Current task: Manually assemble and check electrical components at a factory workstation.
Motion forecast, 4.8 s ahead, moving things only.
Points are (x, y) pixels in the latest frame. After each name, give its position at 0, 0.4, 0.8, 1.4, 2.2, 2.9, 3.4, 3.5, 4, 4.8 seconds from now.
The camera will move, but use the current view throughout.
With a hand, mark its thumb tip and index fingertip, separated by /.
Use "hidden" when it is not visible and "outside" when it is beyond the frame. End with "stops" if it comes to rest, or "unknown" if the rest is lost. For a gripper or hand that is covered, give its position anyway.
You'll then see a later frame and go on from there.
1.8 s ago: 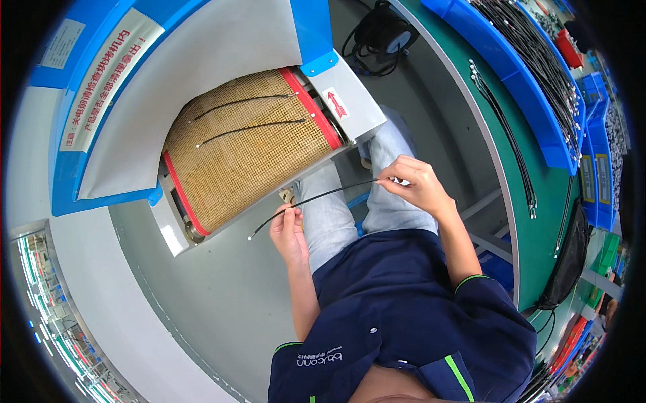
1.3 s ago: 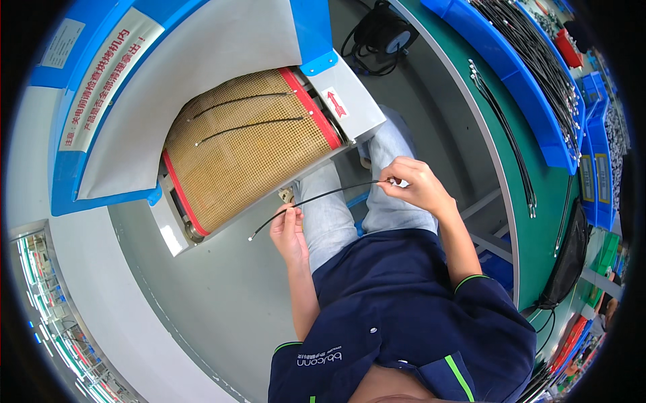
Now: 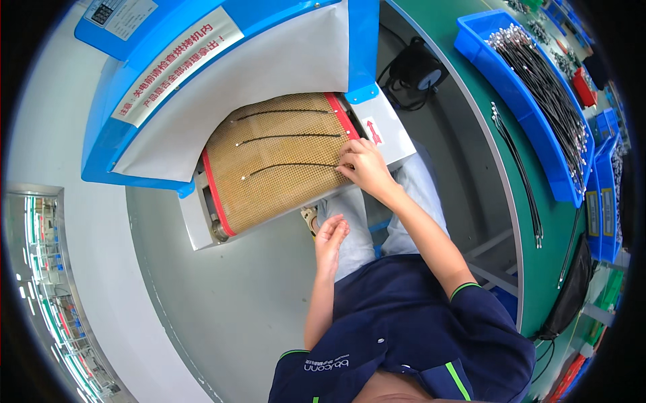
black cable with white connectors: (295, 164) (316, 142) stops
black cable with white connectors: hidden hidden hidden (525, 181) (401, 211) (413, 212) (414, 213) (414, 213) (409, 216) (399, 216)
left hand: (342, 224)/(341, 215) (345, 225)/(346, 217) (358, 231)/(359, 223) (357, 232)/(361, 226) (341, 223)/(338, 213) (363, 231)/(363, 225) (368, 235)/(365, 230) (367, 236)/(364, 230) (364, 232)/(363, 225) (353, 228)/(353, 224)
right hand: (340, 170)/(344, 166) (364, 155)/(367, 146) (528, 166)/(535, 157) (529, 180)/(532, 179) (424, 217)/(420, 210) (384, 226)/(382, 220) (379, 231)/(380, 225) (379, 233)/(380, 227) (378, 231)/(378, 225) (386, 224)/(384, 217)

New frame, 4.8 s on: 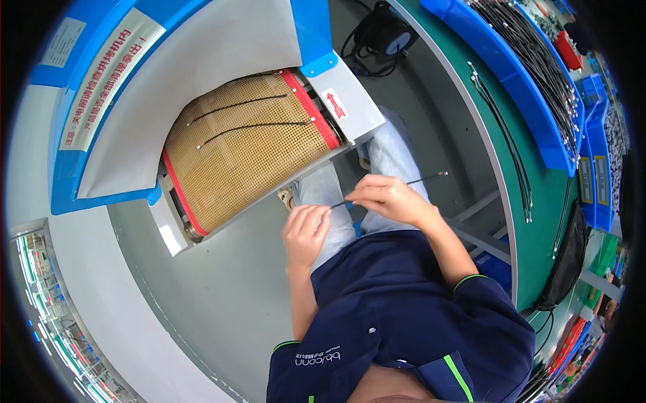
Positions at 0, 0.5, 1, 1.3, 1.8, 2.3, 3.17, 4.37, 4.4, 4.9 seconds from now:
black cable with white connectors: (371, 194) (358, 188) (323, 188) (319, 191) (316, 196) (311, 197) (254, 151) (263, 136) stops
black cable with white connectors: hidden hidden hidden hidden hidden hidden hidden (535, 133) (538, 135) (399, 177)
left hand: (324, 212)/(323, 208) (335, 200)/(324, 184) (291, 203)/(293, 197) (285, 206)/(287, 200) (285, 210)/(286, 205) (285, 207)/(285, 201) (304, 207)/(304, 199) (317, 212)/(318, 206) (317, 211)/(318, 205) (307, 201)/(297, 184)
right hand: (358, 205)/(355, 198) (359, 192)/(358, 185) (381, 178)/(380, 171) (380, 180)/(379, 173) (381, 186)/(381, 180) (366, 186)/(365, 175) (306, 145)/(308, 141) (539, 134)/(538, 135) (540, 135)/(540, 134) (423, 184)/(413, 174)

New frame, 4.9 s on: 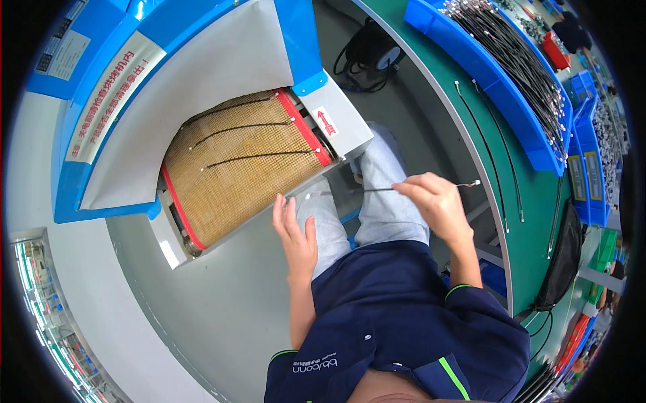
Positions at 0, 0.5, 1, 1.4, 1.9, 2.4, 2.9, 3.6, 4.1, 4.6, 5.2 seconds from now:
black cable with white connectors: (389, 189) (385, 202) (379, 207) (373, 209) (364, 208) (349, 194) (316, 202) (310, 208) (306, 211) (287, 202) (251, 166)
left hand: (301, 214)/(291, 199) (330, 227)/(331, 222) (336, 234)/(334, 227) (332, 228)/(329, 222) (329, 228)/(326, 223) (301, 213)/(288, 203) (293, 214)/(294, 208) (285, 220)/(286, 214) (284, 221)/(284, 215) (281, 217)/(278, 207) (306, 222)/(302, 211)
right hand: (413, 195)/(402, 185) (354, 222)/(346, 217) (348, 227)/(342, 222) (346, 227)/(343, 222) (350, 221)/(348, 213) (364, 198)/(364, 190) (372, 191)/(372, 185) (372, 195)/(374, 192) (369, 196)/(372, 184) (335, 195)/(338, 188) (297, 162)/(297, 155)

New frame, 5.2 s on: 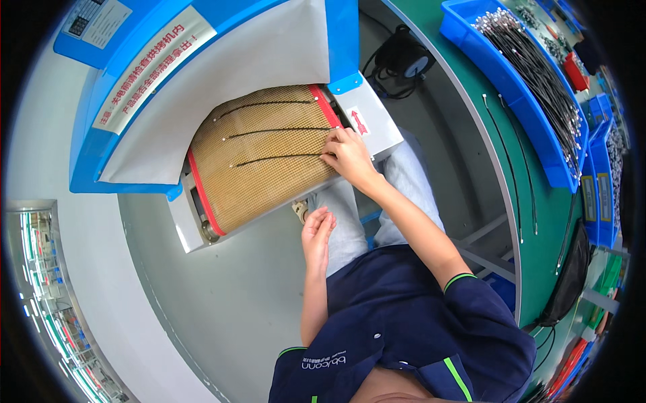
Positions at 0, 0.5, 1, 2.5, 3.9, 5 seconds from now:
black cable with white connectors: (285, 155) (276, 127) stops
black cable with white connectors: (511, 163) (511, 163) (450, 182) (391, 208) (373, 201) (336, 204)
left hand: (328, 217)/(324, 207) (332, 220)/(329, 210) (328, 216)/(324, 205) (356, 223)/(353, 217) (352, 210)/(346, 197) (299, 225)/(299, 220)
right hand: (325, 158)/(326, 151) (496, 143)/(500, 137) (447, 182)/(446, 173) (371, 224)/(367, 219) (376, 206)/(377, 199) (389, 191)/(389, 189)

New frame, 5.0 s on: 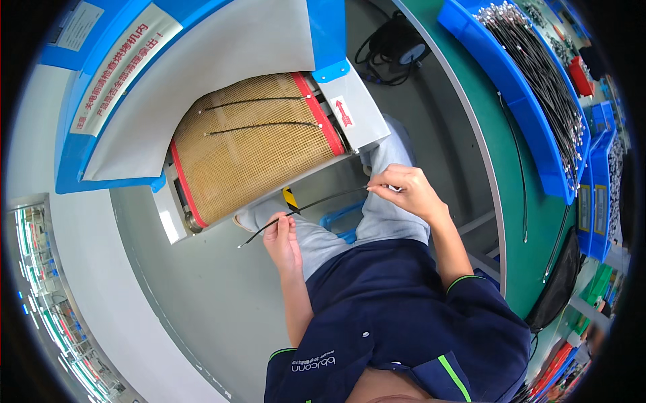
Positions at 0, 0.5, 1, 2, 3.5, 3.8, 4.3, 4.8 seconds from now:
black cable with white connectors: (315, 203) (303, 212) (281, 213) (253, 145) stops
black cable with white connectors: (522, 163) (522, 163) (522, 163) (522, 163) (362, 203) (373, 202) (378, 204) (376, 207)
left hand: (280, 218)/(281, 213) (282, 219)/(283, 214) (280, 209)/(281, 202) (306, 215)/(305, 206) (310, 224)/(309, 218) (322, 222)/(320, 216) (335, 226)/(332, 219) (334, 222)/(332, 216)
right hand: (373, 189)/(373, 186) (372, 196)/(374, 191) (356, 193)/(359, 186) (359, 138)/(362, 126) (394, 200)/(389, 191) (385, 204)/(380, 197) (350, 221)/(347, 215) (349, 224)/(348, 218)

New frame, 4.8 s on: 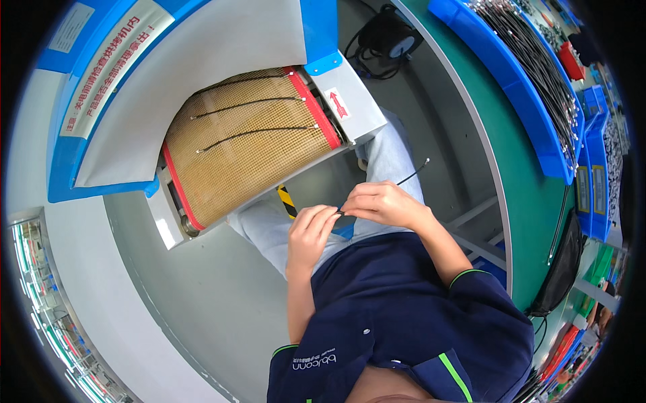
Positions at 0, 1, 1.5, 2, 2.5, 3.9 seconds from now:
black cable with white connectors: (378, 194) (345, 188) (338, 189) (334, 193) (334, 196) (300, 182)
left hand: (334, 215)/(333, 209) (281, 224)/(277, 221) (271, 230)/(269, 226) (265, 232)/(262, 230) (263, 236)/(259, 233) (237, 209)/(234, 206)
right hand: (351, 216)/(349, 209) (401, 180)/(400, 173) (404, 173)/(402, 165) (401, 180)/(397, 175) (402, 174)/(398, 168) (375, 168)/(375, 165)

